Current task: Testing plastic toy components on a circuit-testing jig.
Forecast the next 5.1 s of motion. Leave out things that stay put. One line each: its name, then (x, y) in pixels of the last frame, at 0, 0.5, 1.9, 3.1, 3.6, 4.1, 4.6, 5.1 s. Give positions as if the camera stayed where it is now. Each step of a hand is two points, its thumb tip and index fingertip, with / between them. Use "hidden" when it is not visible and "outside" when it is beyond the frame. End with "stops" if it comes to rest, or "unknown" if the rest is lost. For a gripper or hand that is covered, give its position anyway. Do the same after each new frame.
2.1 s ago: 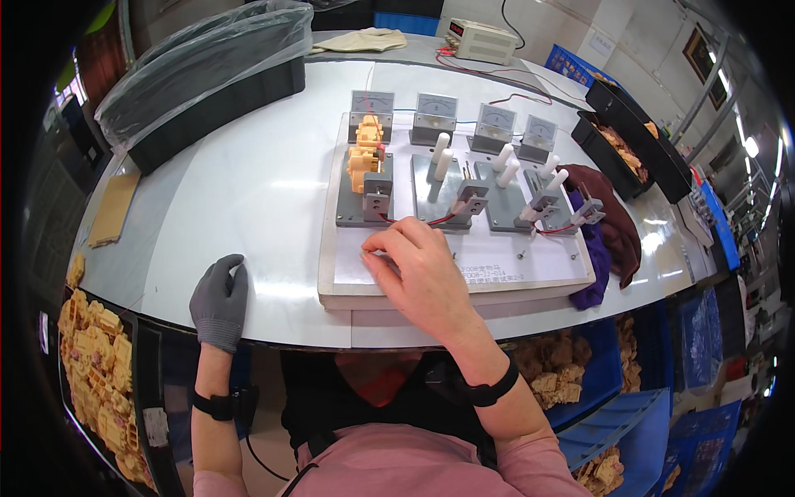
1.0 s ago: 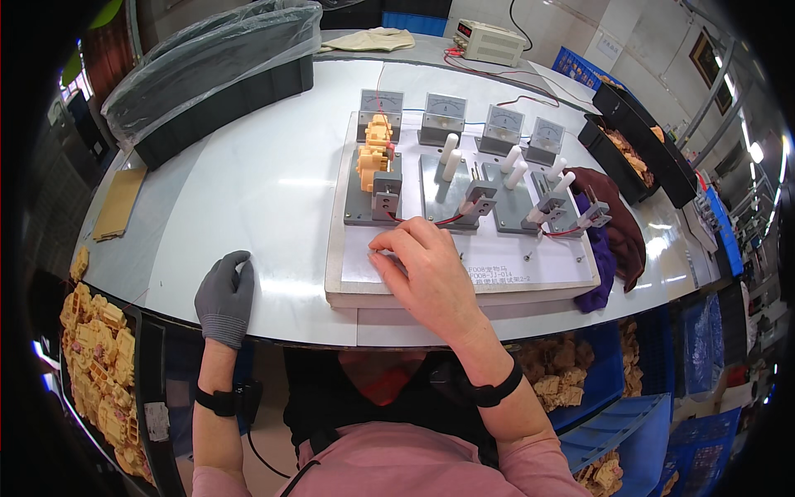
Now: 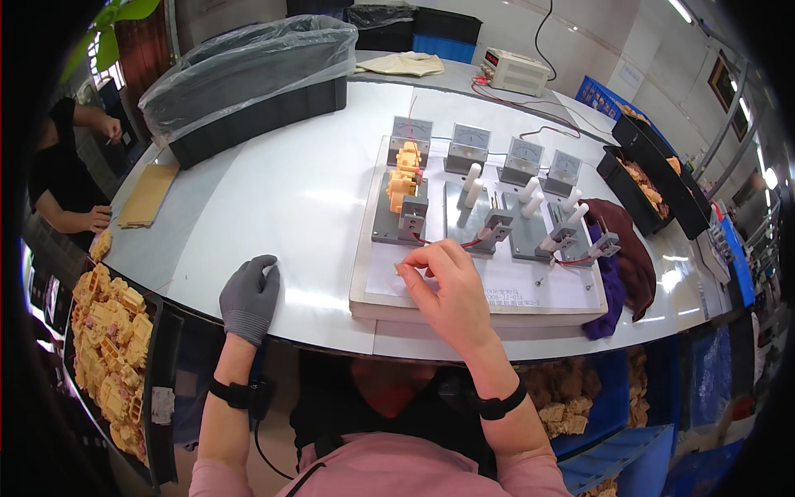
black bin with clear plastic liner: (251, 89) (251, 89) (251, 89) (251, 89) (251, 89) (251, 89) (256, 82) (303, 87)
orange plastic toy gearbox: (404, 176) (404, 176) (475, 412) hidden hidden hidden hidden hidden
left hand: (272, 273)/(270, 264) (298, 246)/(294, 218) (463, 412)/(497, 365) (275, 302)/(268, 270) (282, 305)/(274, 274) (282, 297)/(283, 272) (148, 364)/(149, 346) (114, 246)/(110, 231)
right hand: (404, 273)/(412, 265) (412, 264)/(434, 225) (487, 403)/(484, 376) (605, 324)/(603, 316) (597, 330)/(596, 309) (502, 71)/(500, 57) (290, 71)/(286, 57) (358, 80)/(356, 68)

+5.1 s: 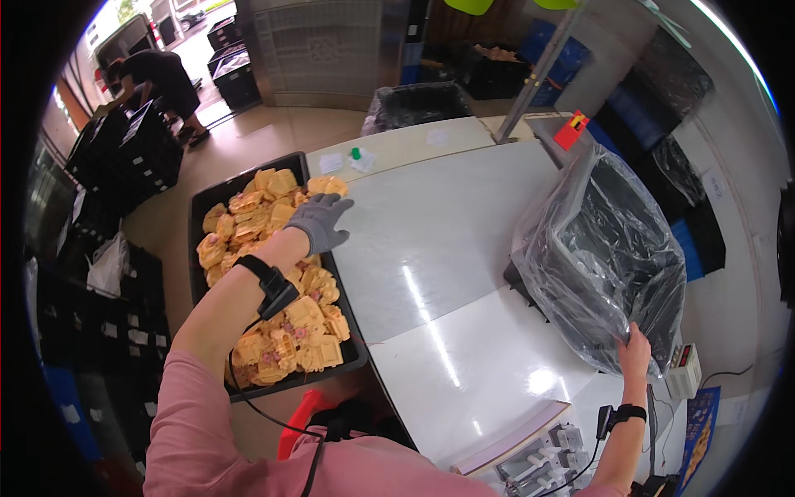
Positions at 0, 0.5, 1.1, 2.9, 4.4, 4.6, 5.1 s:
black bin with clear plastic liner: (601, 261) (612, 274) (624, 282) (664, 386) outside outside outside
orange plastic toy gearbox: (327, 188) (316, 179) (293, 171) hidden hidden hidden hidden
left hand: (348, 229)/(352, 198) (340, 203)/(349, 183) (307, 185)/(308, 178) (560, 198)/(565, 197) outside outside outside
right hand: (623, 332)/(633, 321) (616, 342)/(629, 333) (627, 344)/(644, 336) (693, 451)/(699, 442) outside outside outside

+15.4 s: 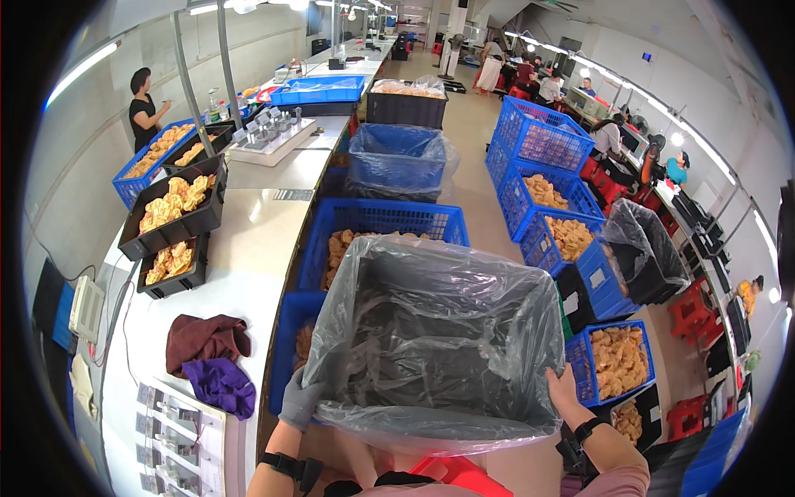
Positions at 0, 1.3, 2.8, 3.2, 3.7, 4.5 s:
left hand: (325, 385)/(314, 365) (327, 378)/(317, 365) outside outside outside unknown
right hand: (549, 370)/(558, 363) (554, 369)/(565, 358) outside outside outside unknown

